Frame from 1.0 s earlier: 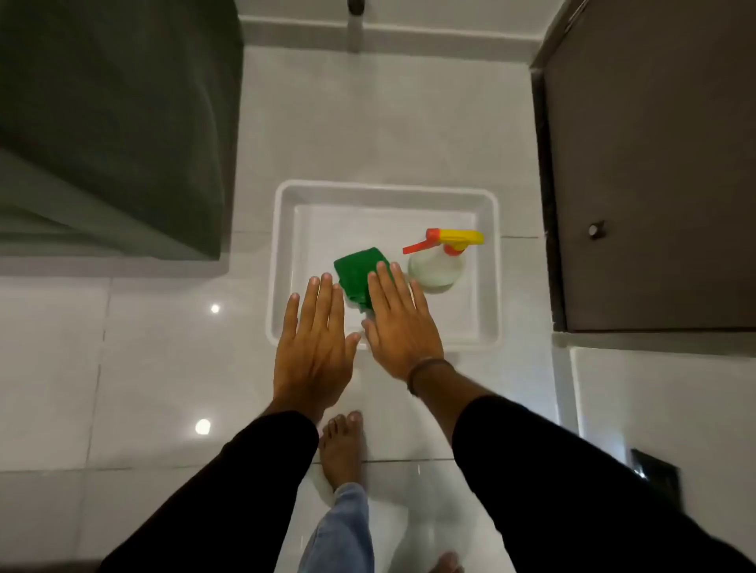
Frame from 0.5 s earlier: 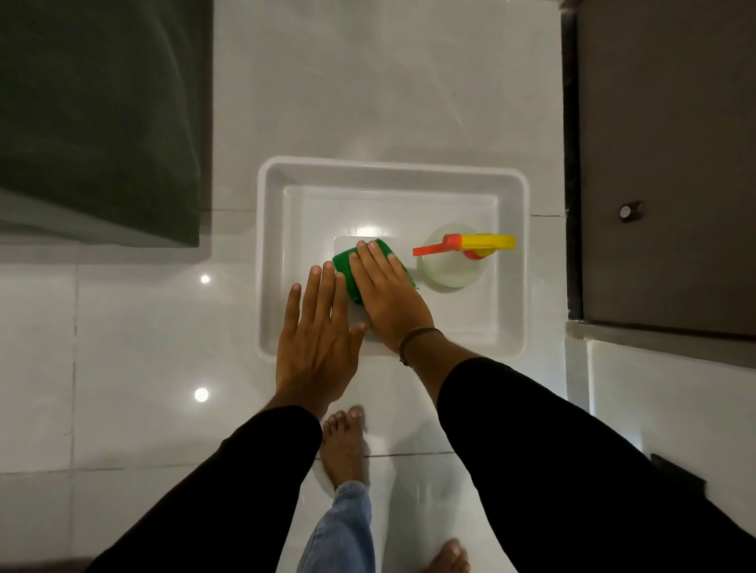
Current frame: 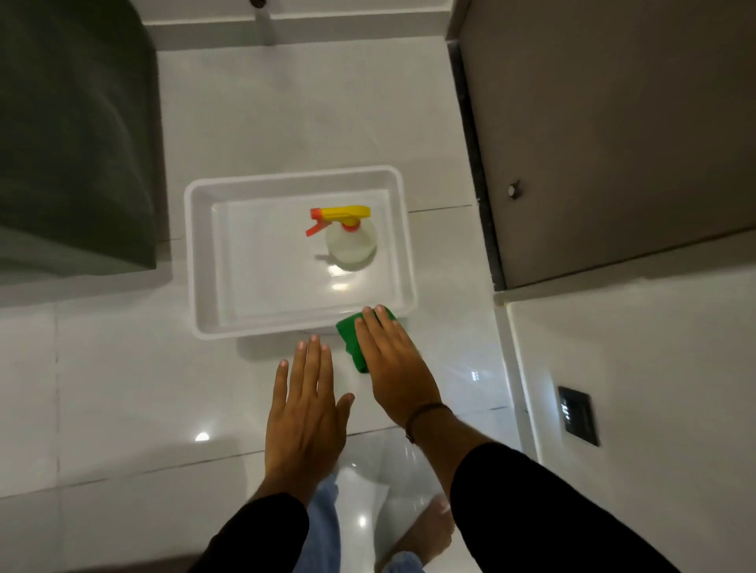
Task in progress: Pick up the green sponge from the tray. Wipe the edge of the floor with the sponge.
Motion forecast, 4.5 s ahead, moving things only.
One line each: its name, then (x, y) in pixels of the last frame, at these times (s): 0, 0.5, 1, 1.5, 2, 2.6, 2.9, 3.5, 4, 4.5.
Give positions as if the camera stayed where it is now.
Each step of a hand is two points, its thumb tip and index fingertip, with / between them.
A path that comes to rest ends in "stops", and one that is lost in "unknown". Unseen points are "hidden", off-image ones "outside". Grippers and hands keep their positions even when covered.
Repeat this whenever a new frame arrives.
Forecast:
green sponge: (365, 337) (481, 414) (474, 360) (479, 352) (489, 365) (507, 452) (515, 500) (501, 416) (492, 376) (494, 384)
left hand: (346, 389)/(318, 350) (447, 417)/(431, 383) (442, 380)/(435, 350) stops
right hand: (377, 356)/(366, 318) (480, 436)/(481, 395) (478, 372)/(477, 348) (474, 358)/(478, 335) (486, 376)/(487, 351) (497, 460)/(506, 440) (502, 516)/(519, 483) (487, 422)/(498, 397) (491, 390)/(492, 362) (491, 390)/(491, 364)

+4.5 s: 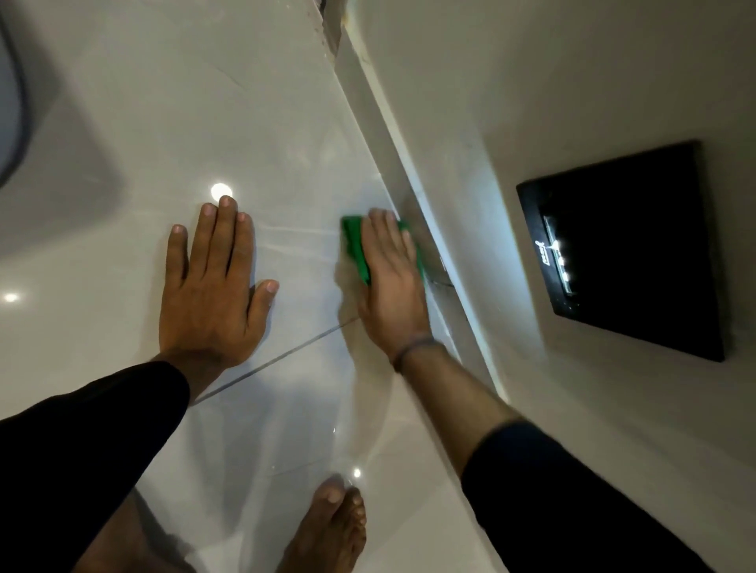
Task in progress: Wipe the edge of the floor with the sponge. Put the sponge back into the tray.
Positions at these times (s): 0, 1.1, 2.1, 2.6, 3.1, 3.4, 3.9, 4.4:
green sponge: (378, 248) (294, 63) (340, 156) (390, 271) (445, 395) (451, 408) (366, 507) hidden
left hand: (264, 277)/(232, 214) (265, 276)/(236, 216) (263, 277)/(232, 215) (263, 278)/(232, 215) (263, 277)/(232, 214) (264, 276)/(232, 214) (137, 459)/(78, 355) unknown
right hand: (378, 263)/(367, 207) (302, 98)/(289, 26) (350, 190)/(330, 124) (385, 292)/(379, 231) (441, 409)/(444, 367) (447, 431)/(451, 381) (364, 552)/(377, 462) unknown

